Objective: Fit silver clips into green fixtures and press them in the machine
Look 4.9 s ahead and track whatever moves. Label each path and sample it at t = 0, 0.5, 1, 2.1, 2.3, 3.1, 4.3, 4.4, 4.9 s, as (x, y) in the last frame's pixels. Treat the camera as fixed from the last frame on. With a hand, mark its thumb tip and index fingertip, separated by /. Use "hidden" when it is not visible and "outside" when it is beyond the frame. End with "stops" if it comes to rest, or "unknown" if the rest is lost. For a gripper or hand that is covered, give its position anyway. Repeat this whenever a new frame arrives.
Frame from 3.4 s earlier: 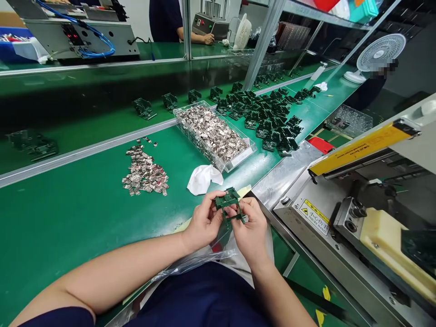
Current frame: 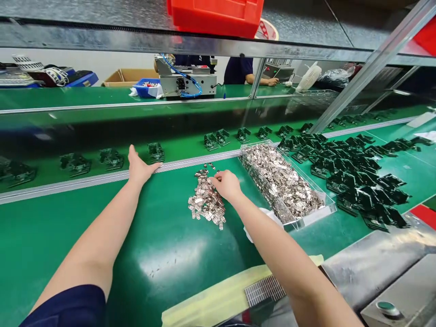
green plastic fixture: (156, 152) (148, 151) (264, 248) (271, 267) (272, 271) (305, 279) (319, 309) (320, 311) outside
left hand: (161, 164)/(132, 146) (168, 159)/(150, 148) (266, 263)/(255, 228) (265, 266)/(260, 246) (265, 270)/(260, 249) (306, 283)/(283, 253) (300, 310)/(306, 285) (300, 309)/(306, 286) outside/(327, 306)
right hand: (211, 179)/(213, 182) (228, 200)/(225, 195) (273, 255)/(271, 257) (270, 268)/(272, 266) (270, 269)/(274, 275) (275, 301)/(271, 320) (313, 308)/(311, 317) (315, 309)/(315, 325) outside/(353, 321)

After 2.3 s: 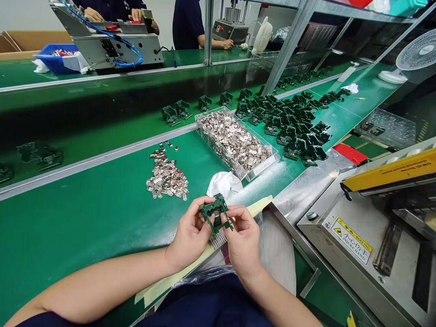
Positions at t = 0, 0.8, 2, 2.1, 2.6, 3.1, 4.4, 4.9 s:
green plastic fixture: hidden outside outside outside outside hidden (309, 246) (146, 114)
green plastic fixture: (216, 213) (243, 209) (255, 228) (255, 228) (270, 240) outside outside hidden
left hand: (217, 216)/(213, 202) (251, 216)/(237, 201) (247, 235)/(250, 217) (247, 235)/(251, 218) (265, 243)/(266, 225) outside (309, 263)/(331, 248) (156, 119)/(141, 108)
right hand: (221, 215)/(226, 218) (233, 237)/(233, 252) (256, 230)/(255, 237) (257, 230)/(257, 240) (273, 241)/(281, 228) unknown

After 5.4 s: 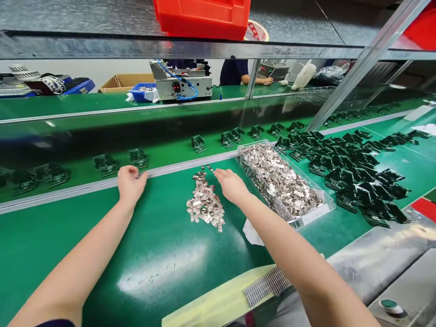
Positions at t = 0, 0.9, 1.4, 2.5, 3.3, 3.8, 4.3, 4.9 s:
green plastic fixture: (138, 158) (188, 191) (239, 225) (295, 292) (305, 320) (310, 293) (312, 275) (310, 301)
right hand: (225, 183)/(216, 178) (233, 192)/(230, 190) (264, 238)/(264, 231) (287, 289)/(304, 287) (292, 306)/(299, 311) (278, 302)/(271, 314) (261, 300)/(262, 321) (313, 310)/(305, 307)

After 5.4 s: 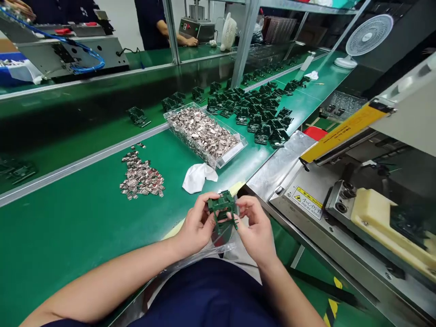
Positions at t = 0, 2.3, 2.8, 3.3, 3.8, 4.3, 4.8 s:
green plastic fixture: (413, 225) (108, 120) (117, 124) stops
green plastic fixture: (19, 170) (19, 170) (19, 170) (3, 156) (138, 187) (168, 198) (167, 201)
left hand: (218, 213)/(220, 198) (117, 123)/(99, 113) (53, 165)/(16, 164) (50, 162)/(9, 153) (157, 201)/(146, 182) (175, 210)/(170, 191) (172, 205)/(171, 193)

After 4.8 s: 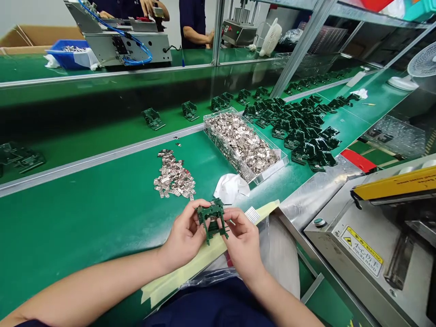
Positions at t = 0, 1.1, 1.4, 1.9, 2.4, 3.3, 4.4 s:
green plastic fixture: (213, 219) (266, 214) (268, 220) (270, 219) (272, 221) (324, 254) outside
left hand: (212, 221)/(210, 207) (262, 214)/(260, 199) (261, 219)/(261, 205) (266, 219)/(258, 204) (266, 226)/(264, 211) (313, 256)/(301, 230) outside
right hand: (219, 220)/(222, 222) (256, 236)/(247, 239) (252, 237)/(244, 245) (247, 250)/(248, 259) (271, 227)/(267, 227) (316, 260)/(316, 250) unknown

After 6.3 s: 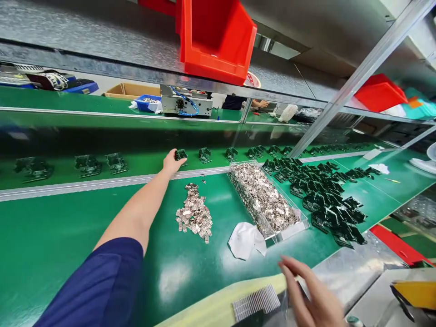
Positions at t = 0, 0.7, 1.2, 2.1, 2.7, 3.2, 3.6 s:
green plastic fixture: (116, 163) (114, 161) (122, 194) (188, 256) (259, 301) (260, 309) (264, 322)
left hand: (188, 158)/(178, 149) (129, 162)/(115, 152) (134, 197)/(114, 181) (191, 273)/(182, 239) (256, 316)/(253, 284) (257, 314)/(252, 286) (261, 324)/(256, 296)
right hand: (288, 276)/(284, 264) (220, 182)/(216, 183) (219, 214)/(217, 212) (240, 300)/(236, 303) (261, 303)/(258, 310) (262, 309)/(264, 314) (269, 324)/outside

